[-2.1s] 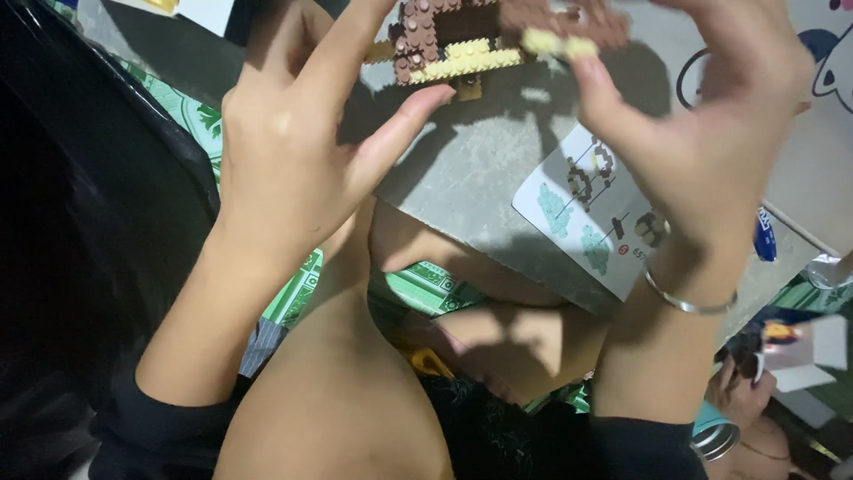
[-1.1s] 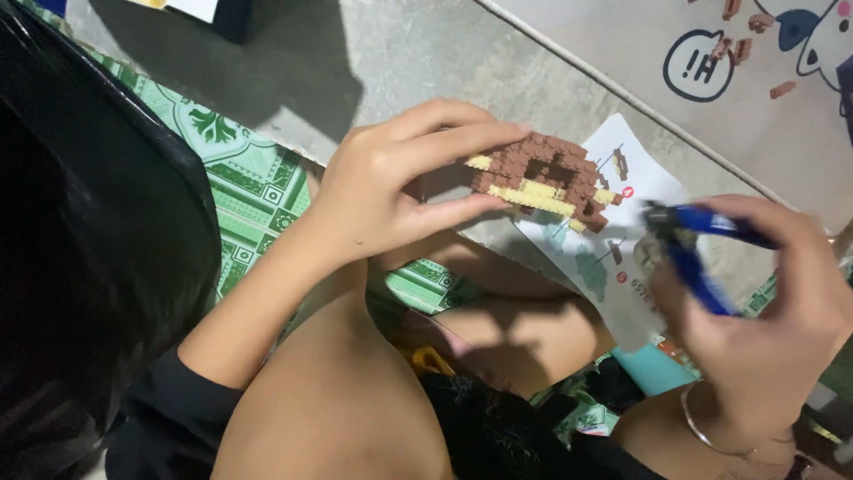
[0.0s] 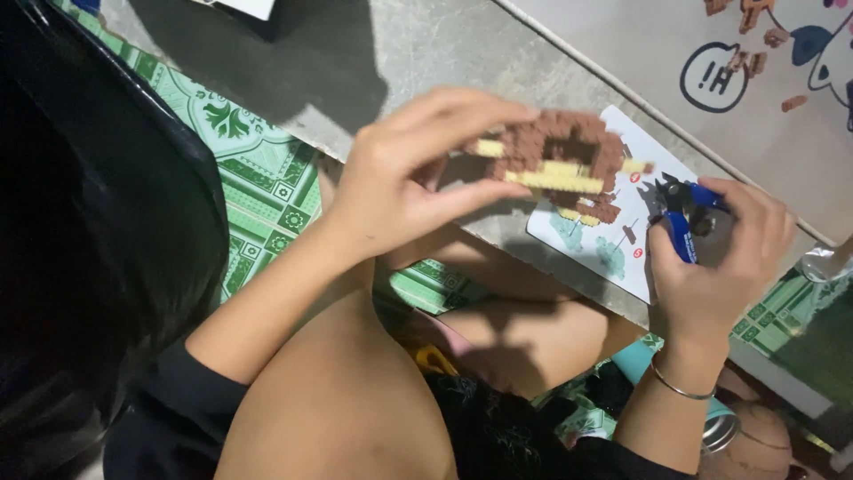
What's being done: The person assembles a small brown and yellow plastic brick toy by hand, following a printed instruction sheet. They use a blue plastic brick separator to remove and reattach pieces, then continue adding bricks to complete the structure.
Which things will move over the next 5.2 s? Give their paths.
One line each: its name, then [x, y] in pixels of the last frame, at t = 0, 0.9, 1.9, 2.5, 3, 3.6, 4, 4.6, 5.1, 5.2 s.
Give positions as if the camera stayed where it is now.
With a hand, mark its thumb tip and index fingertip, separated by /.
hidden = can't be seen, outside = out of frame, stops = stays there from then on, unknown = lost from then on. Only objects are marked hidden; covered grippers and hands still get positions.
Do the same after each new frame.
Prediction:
brown and yellow brick monkey model: [562, 155] [568, 163] [558, 166] [559, 173] [560, 173] [564, 175] [566, 170] [559, 127] [534, 137] [531, 136]
brown and yellow brick head-top section: [586, 211] [586, 211] hidden hidden hidden hidden hidden [587, 175] [569, 124] [567, 118]
blue-handled cutters: [685, 213] [644, 193] [626, 201] [637, 177] [633, 173] [631, 167] [736, 79] [682, 132] stops
left hand: [516, 190]/[520, 121] [537, 192]/[548, 128] [536, 194]/[547, 138] [534, 189]/[550, 136] [533, 189]/[549, 136] [534, 191]/[551, 135] [532, 193]/[544, 131] [521, 164]/[517, 88] [512, 160]/[513, 98] [514, 164]/[513, 99]
right hand: [675, 221]/[706, 188] [639, 216]/[665, 141] [621, 222]/[643, 167] [635, 184]/[638, 121] [621, 185]/[632, 119] [616, 178]/[639, 119] [688, 102]/[758, 45] [571, 182]/[605, 161] [595, 142]/[622, 99] [586, 131]/[605, 97]

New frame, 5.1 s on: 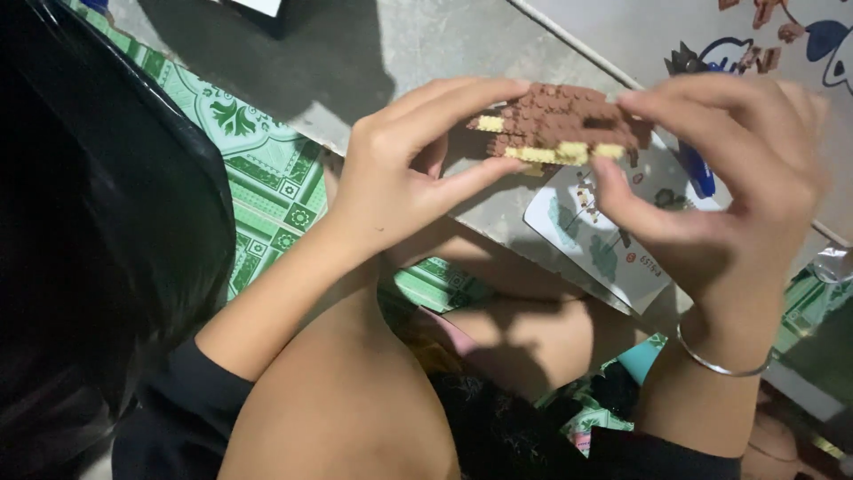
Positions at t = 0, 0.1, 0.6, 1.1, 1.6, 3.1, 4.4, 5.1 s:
brown and yellow brick monkey model: [540, 136] [537, 135] [548, 136] [549, 136] [550, 136] [553, 135] [572, 132] [575, 125]
left hand: [517, 159]/[519, 96] [519, 163]/[519, 98] [518, 150]/[543, 117] [516, 154]/[537, 120] [517, 158]/[537, 118] [518, 153]/[542, 122] [489, 109]/[554, 111] [522, 138]/[550, 106]
right hand: [602, 140]/[630, 97] [594, 130]/[613, 95] [585, 147]/[607, 99] [583, 150]/[606, 102] [581, 147]/[604, 97] [585, 147]/[608, 103] [551, 242]/[599, 203] [539, 279]/[590, 215]

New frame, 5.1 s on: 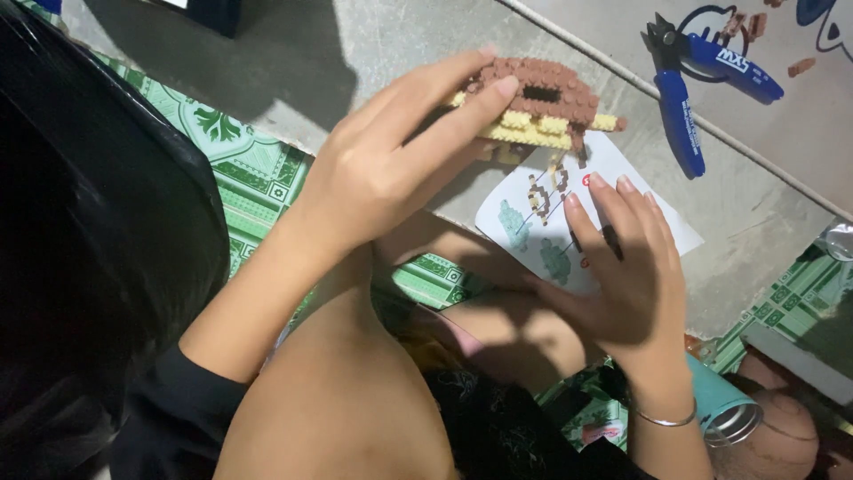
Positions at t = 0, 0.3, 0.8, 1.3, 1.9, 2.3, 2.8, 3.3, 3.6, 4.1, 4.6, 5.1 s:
brown and yellow brick monkey model: [533, 109] [557, 104] [550, 144] [562, 144] [563, 148] [548, 152] [520, 219] [521, 221] [520, 223] [520, 219] [521, 219] [524, 207]
brown and yellow brick head-top section: [538, 91] [561, 82] [555, 129] [569, 129] [568, 129] [560, 134] hidden hidden hidden hidden hidden hidden
printed instruction sheet: [584, 213] [583, 213] [575, 168] stops
left hand: [484, 127]/[501, 91] [507, 144]/[504, 82] [496, 153]/[533, 126] [509, 161]/[550, 139] [514, 161]/[547, 139] [551, 185]/[521, 13] [497, 268]/[531, 206] [507, 275]/[527, 216] [506, 273]/[526, 216] [507, 271]/[528, 212] [508, 272]/[526, 211] [497, 256]/[525, 198]
right hand: [524, 271]/[570, 204] [542, 274]/[577, 191] [544, 211]/[593, 147] [551, 210]/[587, 147] [583, 205]/[582, 153] [576, 184]/[607, 122] [541, 284]/[604, 138] [508, 258]/[549, 167] [520, 273]/[554, 172] [512, 262]/[553, 167] [509, 259]/[552, 167] [525, 245]/[560, 152]

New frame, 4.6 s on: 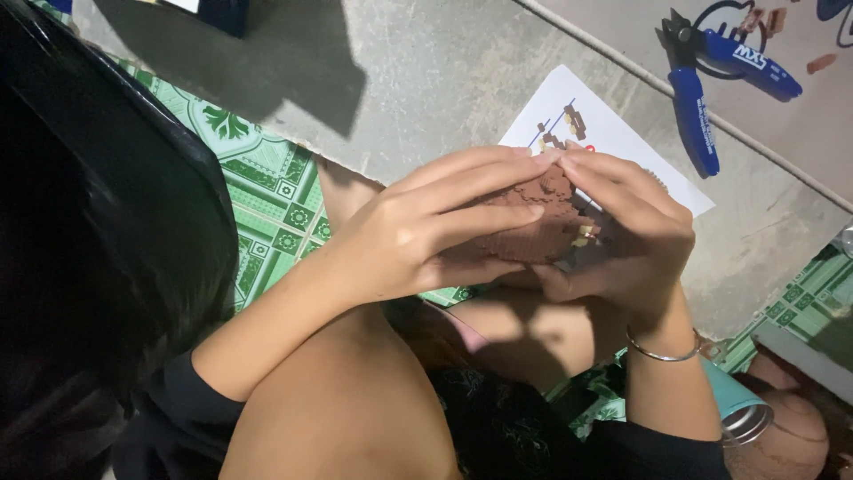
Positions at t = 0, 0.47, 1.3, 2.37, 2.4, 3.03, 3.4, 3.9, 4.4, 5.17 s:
brown and yellow brick monkey model: [533, 217] [536, 205] [540, 201] [568, 231] [569, 231] [557, 250] [560, 245] [479, 59] [489, 67] [489, 67]
blue-handled cutters: [704, 68] [704, 68] [704, 68] [704, 68] [704, 68] [704, 68] [704, 68] [704, 68] [704, 68] outside
printed instruction sheet: [590, 167] [590, 167] [590, 167] [590, 167] [590, 167] [590, 167] [590, 167] [590, 167] [610, 193] [629, 165]
left hand: [521, 272]/[541, 211] [510, 256]/[540, 198] [488, 211]/[536, 193] [512, 206]/[561, 178] [511, 202]/[560, 177] [515, 234]/[541, 206] [487, 216]/[536, 196] [432, 62]/[459, 48] [568, 297]/[633, 210] [624, 271]/[672, 174]
right hand: [522, 259]/[567, 166] [537, 244]/[576, 151] [547, 263]/[577, 151] [532, 263]/[594, 192] [533, 264]/[594, 191] [531, 266]/[579, 215] [528, 274]/[575, 208] [559, 277]/[613, 195] [678, 187]/[724, 161] [822, 175]/outside

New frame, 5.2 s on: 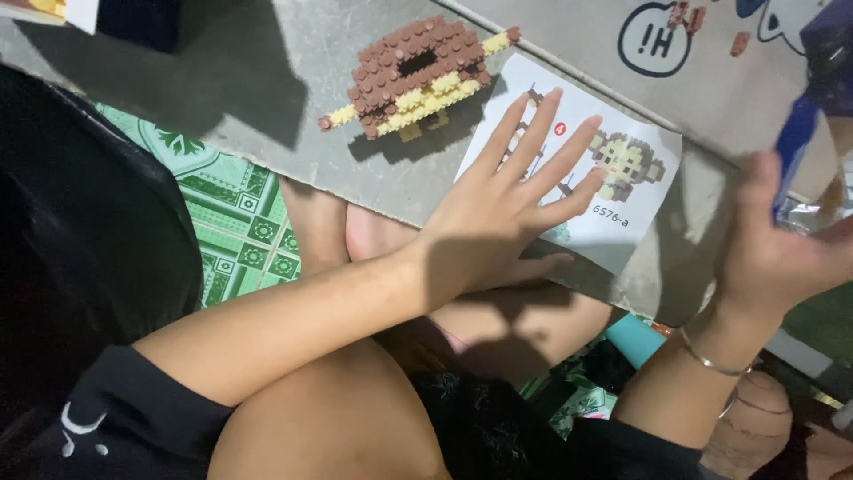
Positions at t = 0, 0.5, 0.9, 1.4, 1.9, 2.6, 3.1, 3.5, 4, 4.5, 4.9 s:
blue-handled cutters: [794, 147] [649, 148] stops
small brown brick: hidden hidden hidden hidden hidden [707, 52] [686, 67] [683, 69] [680, 74] [683, 75] [658, 126]
left hand: [575, 265]/[610, 170] [558, 195]/[605, 131] [501, 163]/[585, 122] [534, 171]/[581, 135] [545, 186]/[551, 154] [542, 172]/[532, 169] [535, 169]/[527, 169] [541, 171]/[530, 169] [547, 192]/[531, 171] [523, 174]/[529, 174] [524, 179]/[526, 177]
right hand: [745, 164]/outside [724, 128]/[778, 77] [743, 48]/[749, 27] [684, 64]/[703, 34] [696, 34]/[710, 23] [714, 50]/[718, 49] [698, 67]/[695, 65] [681, 72]/[689, 59] [684, 78]/[692, 57] [687, 79]/[691, 57] [659, 112]/[670, 111]

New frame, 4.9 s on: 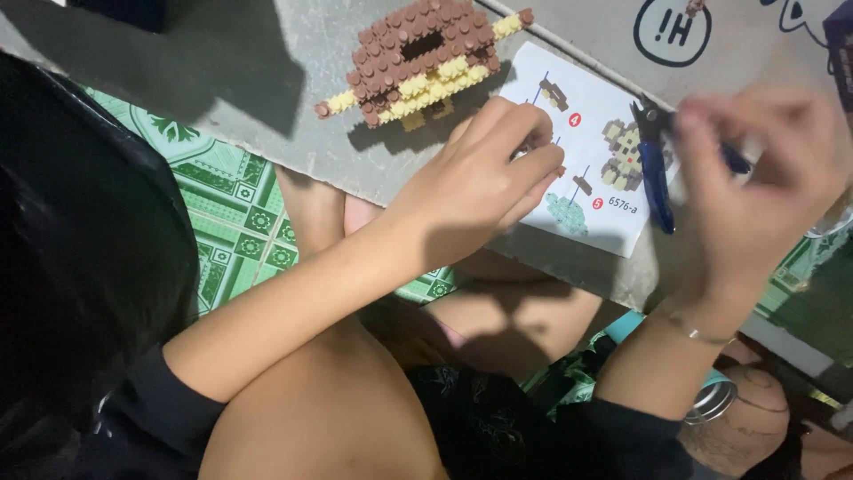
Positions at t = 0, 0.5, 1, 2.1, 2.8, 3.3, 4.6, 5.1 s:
small brown brick: [560, 171] [559, 173] [560, 173] [571, 174] [571, 174] [571, 174] [591, 168] [591, 164]
small brown brick: [674, 120] [569, 175] [570, 173] [582, 181] [582, 181] [582, 181] [593, 171] [600, 172]
small brown brick: hidden hidden hidden hidden [620, 168] [649, 189] [605, 174] hidden
left hand: [533, 173]/[535, 172] [543, 181]/[544, 168] [544, 181]/[543, 170] [586, 248]/[550, 276] [496, 201]/[498, 221] [584, 230]/[617, 193] [593, 174]/[605, 156] [588, 167]/[600, 142]
right hand: [676, 105]/[688, 105] [570, 170]/[582, 167] [571, 169]/[577, 169] [692, 48]/[696, 43] [623, 185]/[629, 163] [645, 197]/[664, 190] [605, 192]/[605, 196] outside

